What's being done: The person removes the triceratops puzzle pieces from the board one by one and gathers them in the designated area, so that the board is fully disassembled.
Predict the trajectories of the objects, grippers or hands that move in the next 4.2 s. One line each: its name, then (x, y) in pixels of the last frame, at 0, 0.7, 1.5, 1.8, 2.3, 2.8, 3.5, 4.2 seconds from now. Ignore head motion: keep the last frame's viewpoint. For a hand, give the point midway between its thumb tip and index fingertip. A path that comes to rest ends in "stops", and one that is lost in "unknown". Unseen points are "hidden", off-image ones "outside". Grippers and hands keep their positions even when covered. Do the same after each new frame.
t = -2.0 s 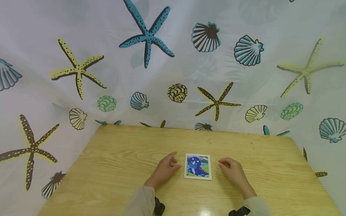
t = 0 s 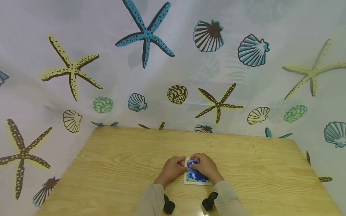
blue and white corner puzzle piece: (191, 163) (191, 162) (191, 162) (194, 161) (210, 160) (221, 163) stops
right hand: (179, 157) (180, 156) (182, 154) (184, 151) (199, 150) (208, 153) stops

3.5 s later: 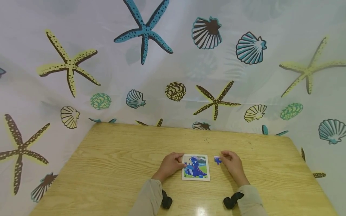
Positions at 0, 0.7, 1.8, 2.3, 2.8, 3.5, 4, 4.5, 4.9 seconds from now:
blue triceratops frill puzzle piece: (196, 161) (196, 161) (194, 161) (195, 160) (195, 160) (196, 159) (200, 158) (222, 157) (228, 159)
right hand: (207, 149) (204, 149) (181, 155) (181, 155) (181, 154) (184, 151) (189, 148) (210, 148) (215, 150)

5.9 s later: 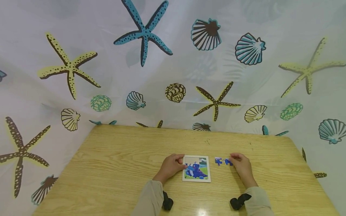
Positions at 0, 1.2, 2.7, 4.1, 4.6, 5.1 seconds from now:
right hand: (215, 151) (214, 149) (192, 155) stops

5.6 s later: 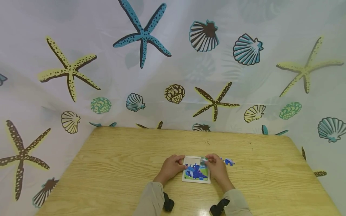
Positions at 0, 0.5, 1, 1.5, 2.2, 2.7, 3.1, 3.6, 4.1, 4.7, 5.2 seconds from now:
teal mountain corner puzzle piece: (204, 161) (208, 160) (221, 160) (238, 160) (239, 163) stops
right hand: (193, 154) (198, 153) (210, 152) (225, 151) (226, 154) (227, 154) (228, 153) (219, 152) (197, 155) (182, 158) (180, 160)

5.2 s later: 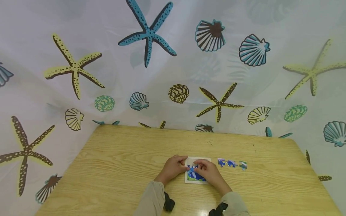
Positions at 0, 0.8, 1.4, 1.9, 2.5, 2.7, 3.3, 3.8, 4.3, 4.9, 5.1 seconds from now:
light blue triceratops face puzzle piece: (191, 169) (192, 169) (191, 169) (200, 163) (220, 170) (223, 171) stops
right hand: (183, 161) (182, 163) (184, 160) (191, 155) (208, 160) (211, 161) (211, 161) (211, 161) (206, 160) (189, 160) (187, 161)

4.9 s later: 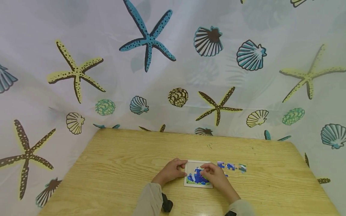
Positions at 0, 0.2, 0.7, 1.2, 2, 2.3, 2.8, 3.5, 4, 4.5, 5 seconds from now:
dark blue center puzzle piece: (198, 173) (198, 173) (198, 172) (198, 172) (198, 171) (198, 170) (200, 171) (219, 171) (234, 176) stops
right hand: (189, 163) (186, 164) (186, 164) (186, 165) (186, 164) (186, 164) (189, 160) (206, 160) (220, 163) stops

